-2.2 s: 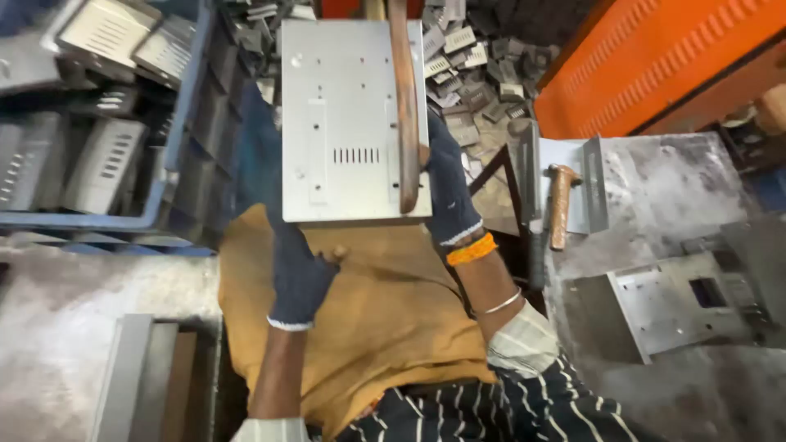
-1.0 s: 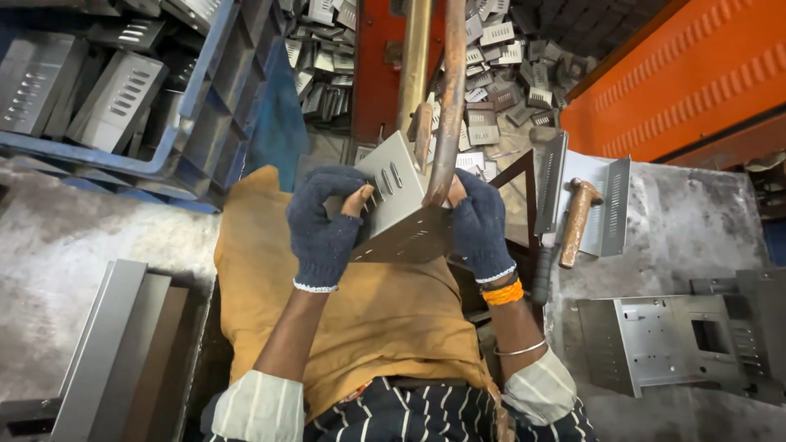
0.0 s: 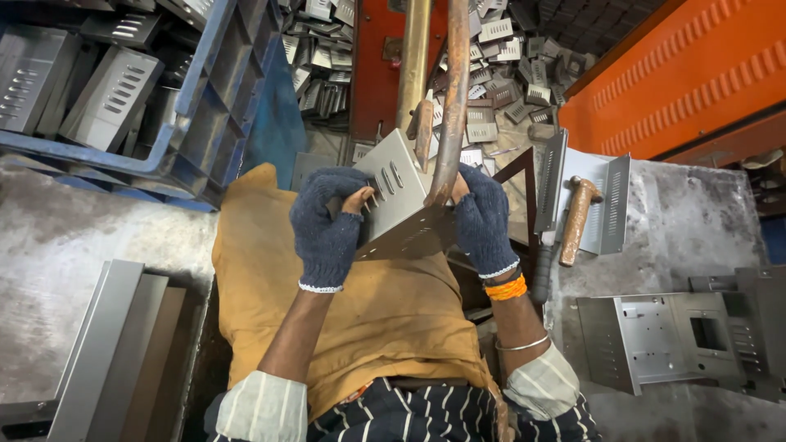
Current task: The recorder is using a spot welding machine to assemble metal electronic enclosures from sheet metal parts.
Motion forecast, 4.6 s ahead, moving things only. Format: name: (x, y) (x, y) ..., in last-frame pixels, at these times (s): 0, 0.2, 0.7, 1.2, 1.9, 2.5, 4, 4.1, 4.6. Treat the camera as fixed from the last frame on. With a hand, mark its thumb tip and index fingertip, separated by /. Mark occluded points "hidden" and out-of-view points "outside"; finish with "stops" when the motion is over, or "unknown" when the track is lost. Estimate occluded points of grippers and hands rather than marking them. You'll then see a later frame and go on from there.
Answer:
vented sheet metal enclosure: (399, 200) (398, 201) (486, 171) (502, 174) (497, 161) (426, 244) (348, 135) (351, 137) (372, 131)
left hand: (363, 189)/(361, 188) (369, 187)/(349, 150) (420, 208)/(391, 123) (418, 215)/(400, 124) (413, 182)/(397, 111) (261, 229)/(299, 208) (415, 154)/(372, 154) (416, 154)/(375, 153) (423, 141)/(389, 141)
right hand: (455, 175)/(442, 174) (456, 172)/(442, 173) (456, 157)/(471, 180) (458, 187)/(477, 193) (454, 161)/(466, 172) (432, 228)/(451, 265) (425, 206)/(454, 151) (430, 206)/(451, 150) (499, 190)/(481, 127)

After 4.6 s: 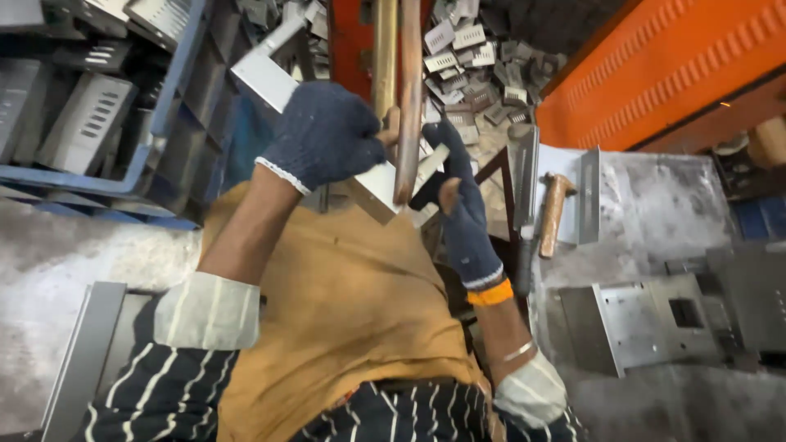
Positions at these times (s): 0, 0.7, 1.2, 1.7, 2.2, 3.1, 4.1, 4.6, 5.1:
vented sheet metal enclosure: (344, 135) (499, 293) (666, 338) (644, 323) stops
bent sheet metal enclosure base: (83, 362) (83, 362) (83, 362) (83, 362) (83, 362) (235, 246) (290, 226) (607, 129) (457, 177)
louvered metal side panel: (90, 123) (90, 123) (90, 123) (90, 123) (90, 123) (90, 123) (87, 87) (208, 151) (323, 207)
left hand: (392, 141)/(359, 143) (564, 328)/(533, 326) (583, 362)/(584, 350) (500, 288)/(514, 278) (193, 283)/(157, 261) (100, 239)/(78, 214) (97, 108)/(63, 94) (170, 173)/(195, 147) (303, 194)/(336, 203)
right hand: (467, 185)/(449, 124) (647, 264)/(602, 275) (772, 398)/(749, 407) (584, 266)/(585, 278) (279, 294)/(297, 290) (277, 280)/(270, 245) (309, 287)/(335, 254) (531, 270)/(527, 237) (454, 242)/(457, 214)

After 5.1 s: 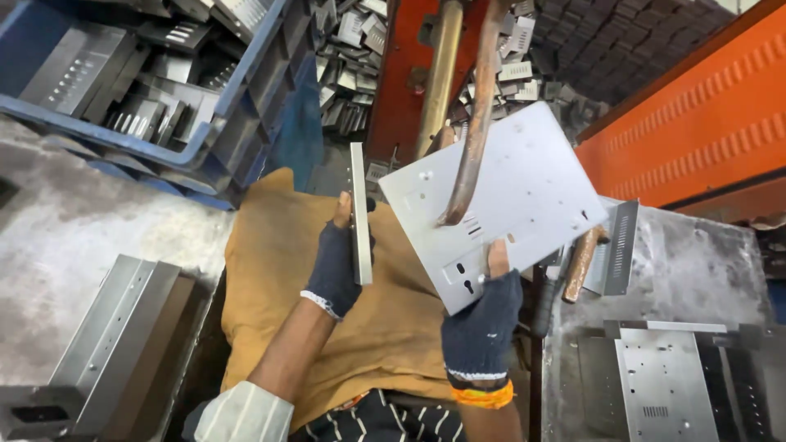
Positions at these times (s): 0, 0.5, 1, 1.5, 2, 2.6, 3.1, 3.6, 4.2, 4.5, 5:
bent sheet metal enclosure base: (494, 203) (489, 213) (491, 214) (491, 214) (494, 186) (503, 142) (507, 148) (501, 169) (474, 154) (479, 150) (486, 156)
louvered metal side panel: (360, 212) (372, 226) (386, 238) (399, 222) (402, 199) (411, 155) (413, 163) (434, 233) (446, 244) (448, 242) (456, 246)
left hand: (344, 196)/(372, 210) (361, 212)/(370, 216) (366, 218)/(392, 230) (387, 203)/(410, 217) (428, 238)/(386, 166) (432, 182)/(395, 127) (434, 192)/(396, 131) (419, 210)/(364, 143) (415, 216)/(406, 168) (415, 214)/(414, 167) (414, 209)/(424, 174)
right hand: (490, 265)/(495, 238) (475, 264)/(477, 238) (474, 265)/(481, 241) (471, 263)/(481, 238) (485, 239)/(482, 215) (488, 193)/(484, 175) (487, 197)/(501, 177) (527, 217)/(516, 190) (519, 187)/(499, 180) (526, 184)/(512, 175) (532, 191)/(516, 173)

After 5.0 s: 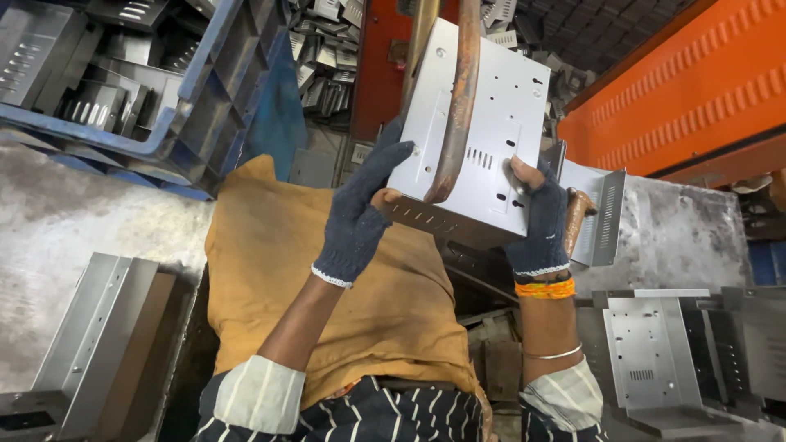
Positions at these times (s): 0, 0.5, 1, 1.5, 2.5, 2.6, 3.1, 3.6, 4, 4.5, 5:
bent sheet metal enclosure base: (470, 129) (477, 125) (493, 125) (486, 122) (464, 108) (466, 103) (433, 104) (428, 104) (483, 107) (486, 121) (456, 184)
louvered metal side panel: (442, 223) (445, 224) (456, 230) (452, 228) (455, 216) (455, 211) (425, 209) (399, 208) (399, 218) (398, 230) (397, 239)
left hand: (397, 187)/(407, 150) (403, 187)/(415, 152) (404, 194)/(417, 165) (405, 199)/(416, 170) (449, 223)/(378, 146) (441, 225)/(376, 145) (405, 236)/(342, 170) (397, 239)/(351, 173) (459, 269)/(394, 164) (459, 265)/(386, 177) (358, 194)/(378, 206)
right hand: (519, 164)/(502, 146) (517, 163)/(508, 144) (523, 173)/(529, 133) (519, 169)/(529, 128) (511, 141)/(503, 106) (508, 143)/(502, 109) (479, 152)/(478, 108) (490, 147)/(485, 109) (529, 149)/(520, 115) (527, 176)/(518, 150) (469, 218)/(442, 205)

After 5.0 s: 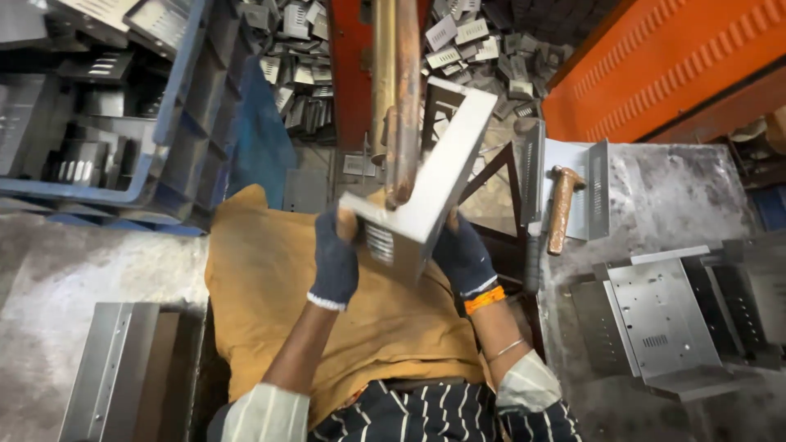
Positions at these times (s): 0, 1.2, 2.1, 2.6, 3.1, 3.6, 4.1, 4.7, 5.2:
bent sheet metal enclosure base: (430, 178) (489, 269) (486, 270) (475, 270) (475, 267) (450, 282) (487, 186) (482, 171) (478, 171)
louvered metal side panel: (383, 242) (485, 297) (482, 292) (472, 296) (471, 300) (420, 320) (384, 200) stops
copper-colored hammer: (561, 209) (575, 269) (636, 319) (561, 320) (589, 205) (563, 209) stops
left hand: (334, 204)/(358, 212) (485, 245)/(483, 259) (478, 242)/(481, 254) (462, 239)/(462, 254) (465, 249)/(466, 259) (416, 284)/(419, 281) (392, 213)/(366, 150) (401, 217)/(374, 137) (398, 216)/(374, 139)
right hand: (450, 209)/(423, 200) (569, 269)/(554, 260) (617, 285)/(639, 260) (600, 290)/(577, 277) (576, 209)/(583, 192) (520, 217)/(508, 202) (443, 158)/(463, 188) (441, 170)/(468, 188) (433, 169)/(459, 187)

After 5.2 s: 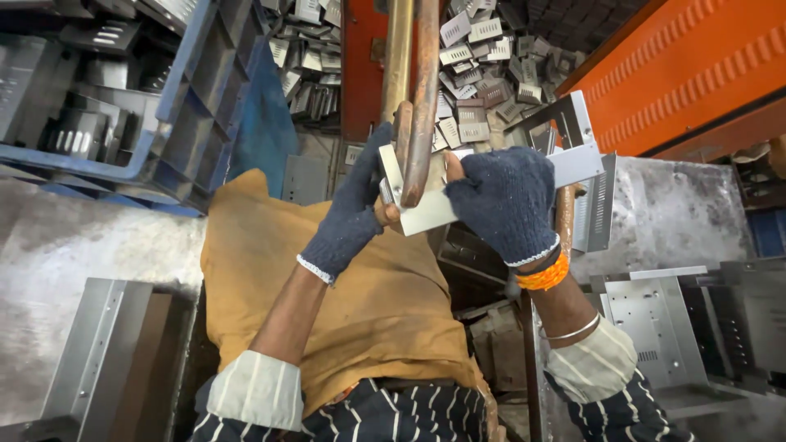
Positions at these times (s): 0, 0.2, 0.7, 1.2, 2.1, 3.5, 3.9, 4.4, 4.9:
bent sheet metal enclosure base: (491, 174) (484, 178) (489, 152) (482, 211) (327, 137) (350, 126) (381, 265) outside (715, 331)
louvered metal side panel: (388, 192) (387, 194) (386, 171) (378, 229) (424, 188) (443, 179) (476, 286) (686, 336) (636, 321)
left hand: (404, 214)/(385, 131) (402, 206)/(385, 138) (396, 187)/(382, 112) (314, 200)/(357, 165) (387, 139)/(342, 158) (412, 137)/(369, 142) (447, 255)/(414, 276) (599, 371)/(612, 331) (545, 297)/(535, 290)
right hand: (445, 168)/(470, 190) (440, 168)/(469, 193) (447, 150)/(467, 168) (441, 194)/(473, 223) (413, 208)/(439, 133) (481, 167)/(455, 126) (495, 235)/(453, 256) (683, 343)/(722, 347) (637, 327)/(664, 325)

